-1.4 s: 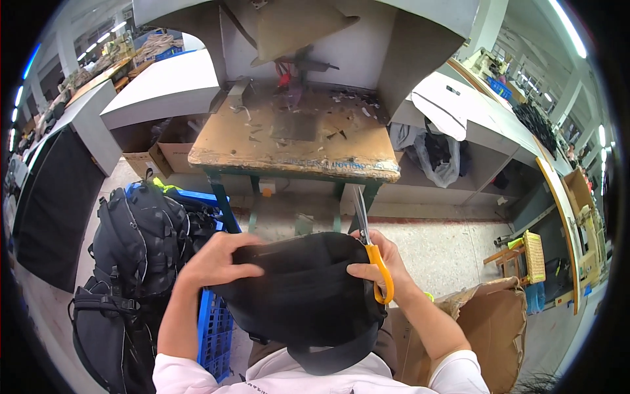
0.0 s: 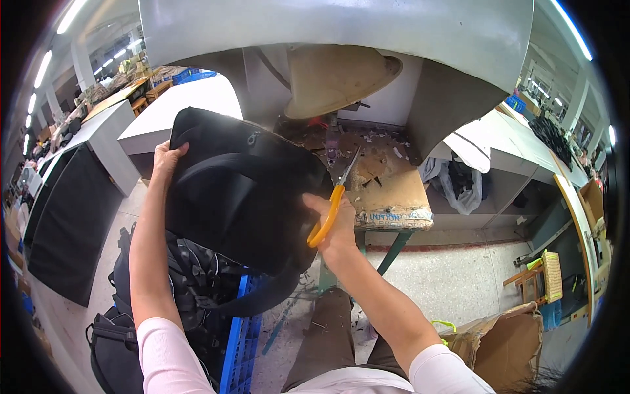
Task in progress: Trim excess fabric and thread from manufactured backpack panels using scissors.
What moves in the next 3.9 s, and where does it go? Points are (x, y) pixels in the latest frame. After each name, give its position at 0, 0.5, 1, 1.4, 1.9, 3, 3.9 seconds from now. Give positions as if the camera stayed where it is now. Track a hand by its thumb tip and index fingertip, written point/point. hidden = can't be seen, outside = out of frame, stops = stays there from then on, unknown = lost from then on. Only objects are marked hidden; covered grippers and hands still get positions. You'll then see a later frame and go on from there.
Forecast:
black backpack panel: (248, 197) (260, 206) (305, 304) (312, 317) (308, 320) (308, 325) (300, 326)
orange-handled scissors: (335, 197) (355, 231) (405, 313) (396, 327) (393, 329) (382, 326) (371, 325)
left hand: (189, 144)/(189, 141) (208, 146)/(209, 140) (248, 260)/(249, 246) (251, 271)/(249, 257) (251, 275)/(249, 262) (256, 286)/(253, 272) (257, 290)/(255, 275)
right hand: (304, 200)/(323, 188) (323, 234)/(341, 226) (385, 333)/(398, 293) (384, 347)/(394, 308) (381, 348)/(391, 318) (367, 342)/(382, 313) (355, 347)/(371, 316)

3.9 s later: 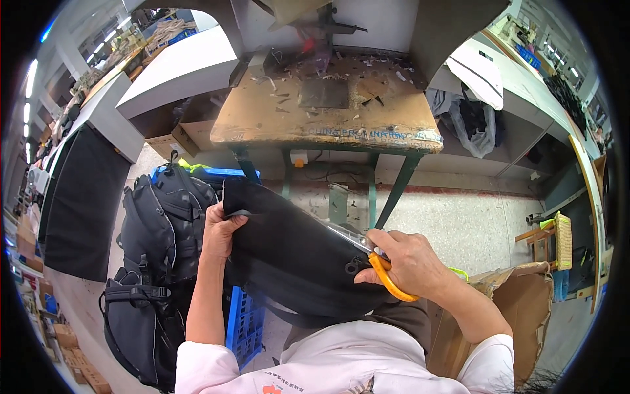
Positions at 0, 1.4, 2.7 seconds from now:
orange-handled scissors: (375, 258) (420, 226) (392, 233)
left hand: (250, 219)/(248, 204) (233, 219)/(231, 206) (211, 233)/(207, 222)
right hand: (356, 283)/(376, 248) (401, 251)/(405, 216) (373, 247)/(369, 241)

